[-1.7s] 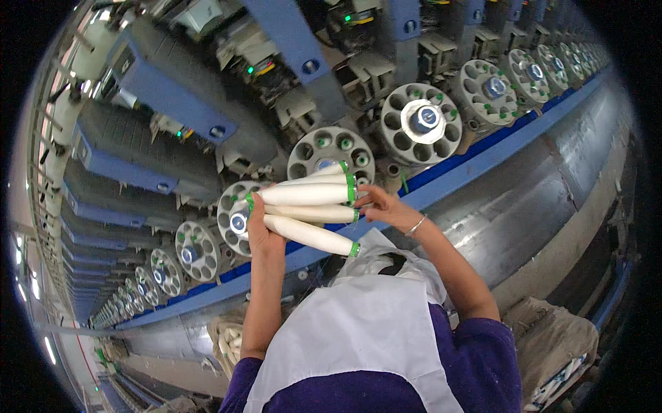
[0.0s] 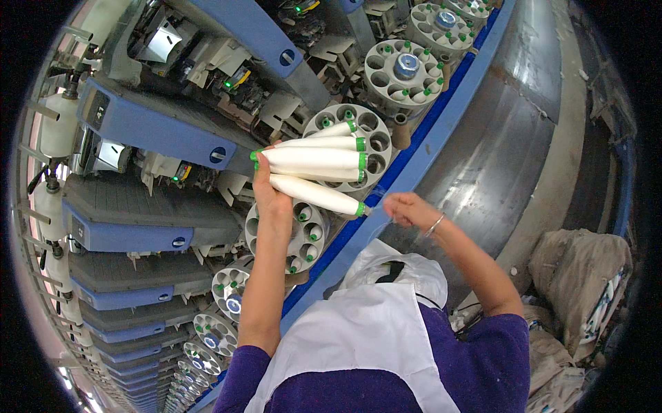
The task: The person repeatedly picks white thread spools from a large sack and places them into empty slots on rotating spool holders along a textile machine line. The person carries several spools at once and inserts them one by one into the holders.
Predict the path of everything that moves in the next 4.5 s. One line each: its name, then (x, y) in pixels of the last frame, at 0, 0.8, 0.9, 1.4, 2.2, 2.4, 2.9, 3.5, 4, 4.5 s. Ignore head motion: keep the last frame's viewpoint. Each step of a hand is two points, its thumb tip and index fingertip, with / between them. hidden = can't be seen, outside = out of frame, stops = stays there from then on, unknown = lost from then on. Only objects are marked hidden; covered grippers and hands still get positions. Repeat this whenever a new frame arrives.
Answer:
bunch of white thread spools with green tips: (313, 167) (335, 163) (347, 151) (357, 172) (311, 239) (311, 239) hidden hidden hidden hidden
large beige sack of green-tipped spools: (266, 391) (266, 391) (266, 391) (266, 391) (266, 391) (266, 391) (266, 391) (266, 391) (302, 407) (298, 410)
left hand: (256, 153)/(272, 147) (310, 131)/(316, 126) (341, 126)/(340, 118) (368, 175)/(370, 164) (286, 223)/(282, 215) (316, 315)/(312, 313) (380, 362)/(377, 360) (323, 398)/(314, 396) (328, 395)/(324, 395) (318, 389)/(317, 391)
right hand: (382, 203)/(387, 214) (424, 162)/(425, 166) (412, 150)/(410, 157) (407, 145)/(402, 154) (352, 133)/(345, 122) (345, 131)/(332, 123) (250, 292)/(246, 294) (295, 387)/(295, 387) (288, 365)/(287, 365) (320, 375)/(315, 375)

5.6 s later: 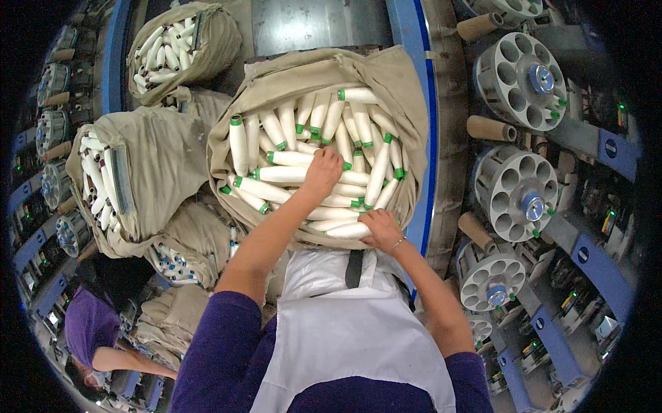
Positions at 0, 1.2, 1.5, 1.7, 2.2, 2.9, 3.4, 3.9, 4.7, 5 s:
bunch of white thread spools with green tips: (336, 181) (367, 180) (363, 180) (364, 200) (487, 319) (535, 243) (539, 166) (552, 272) (527, 341) (527, 344)
white thread spool with green tip: (349, 230) (456, 232) (450, 230) (445, 222) (500, 259) (575, 254) (579, 209) (575, 290) (536, 355) (535, 358)
left hand: (331, 168)/(333, 160) (395, 156)/(386, 149) (383, 173)/(382, 154) (372, 229)/(385, 222) (503, 328)/(501, 295) (603, 219)/(582, 170) (611, 93)/(576, 78) (611, 265)/(601, 220) (555, 350)/(559, 326) (556, 352)/(560, 332)
right hand: (363, 240)/(362, 220) (437, 239)/(442, 232) (432, 239)/(444, 229) (437, 234)/(453, 222) (508, 257)/(482, 244) (523, 224)/(503, 225) (529, 223)/(518, 223) (520, 257)/(516, 219) (499, 327)/(493, 322) (491, 323)/(488, 312)

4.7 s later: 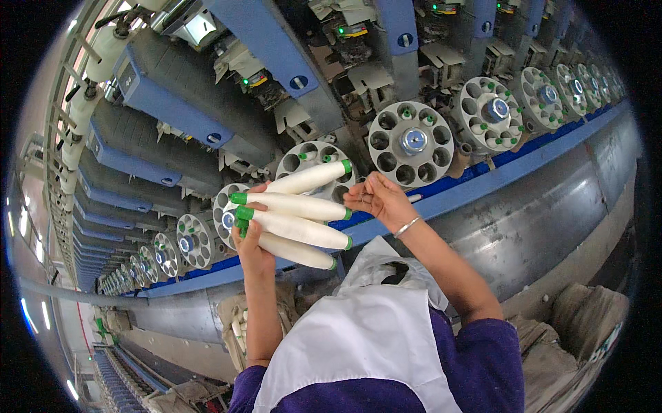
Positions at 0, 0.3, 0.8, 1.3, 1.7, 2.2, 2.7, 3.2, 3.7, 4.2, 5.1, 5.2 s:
bunch of white thread spools with green tips: (295, 225) (299, 219) (306, 206) (308, 199) (316, 199) (313, 196) (320, 197) (367, 167) (428, 143) (424, 158) (431, 156) (431, 156)
white thread spool with green tip: (305, 180) (309, 173) (309, 155) (309, 159) (326, 162) (323, 156) (337, 161) (389, 143) hidden hidden hidden hidden
white thread spool with green tip: hidden hidden hidden hidden hidden hidden hidden hidden hidden hidden (387, 151) (371, 142)
left hand: (253, 223)/(261, 209) (254, 214)/(263, 200) (271, 206)/(273, 189) (264, 187)/(265, 175) (264, 181)/(274, 174) (257, 183)/(270, 174) (266, 183)/(280, 178) (318, 140)/(334, 139) (438, 136)/(442, 128) (423, 169)/(421, 163) (395, 108)/(396, 107) (366, 86)/(370, 86)
right hand: (376, 176)/(374, 190) (380, 187)/(372, 201) (350, 207)/(356, 226) (383, 178)/(382, 194) (359, 207)/(351, 206) (357, 203)/(361, 215) (383, 183)/(382, 196) (417, 206)/(418, 209) (481, 155)/(472, 158) (462, 158)/(455, 163) (401, 146)/(396, 143) (386, 161)/(382, 162)

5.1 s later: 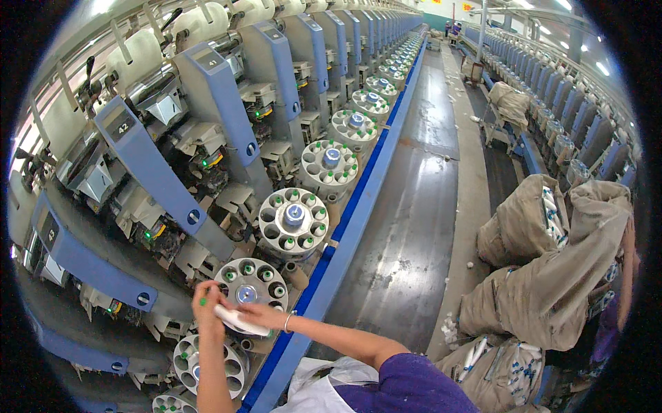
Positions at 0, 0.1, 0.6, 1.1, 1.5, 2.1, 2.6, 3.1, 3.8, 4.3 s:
white thread spool with green tip: (236, 319) (220, 322) (219, 327) (218, 337) (229, 320) (242, 321) (242, 321) hidden hidden hidden
left hand: (215, 289)/(215, 286) (185, 286)/(188, 284) (168, 318)/(172, 316) (173, 330)/(179, 330) (209, 306)/(209, 305) (176, 315)/(188, 308) outside outside outside outside
right hand: (241, 310)/(238, 308) (239, 329)/(239, 329) (265, 304)/(269, 312) (285, 272)/(287, 281) (229, 283)/(237, 287) (236, 283)/(234, 276) (218, 256)/(215, 252) outside outside outside

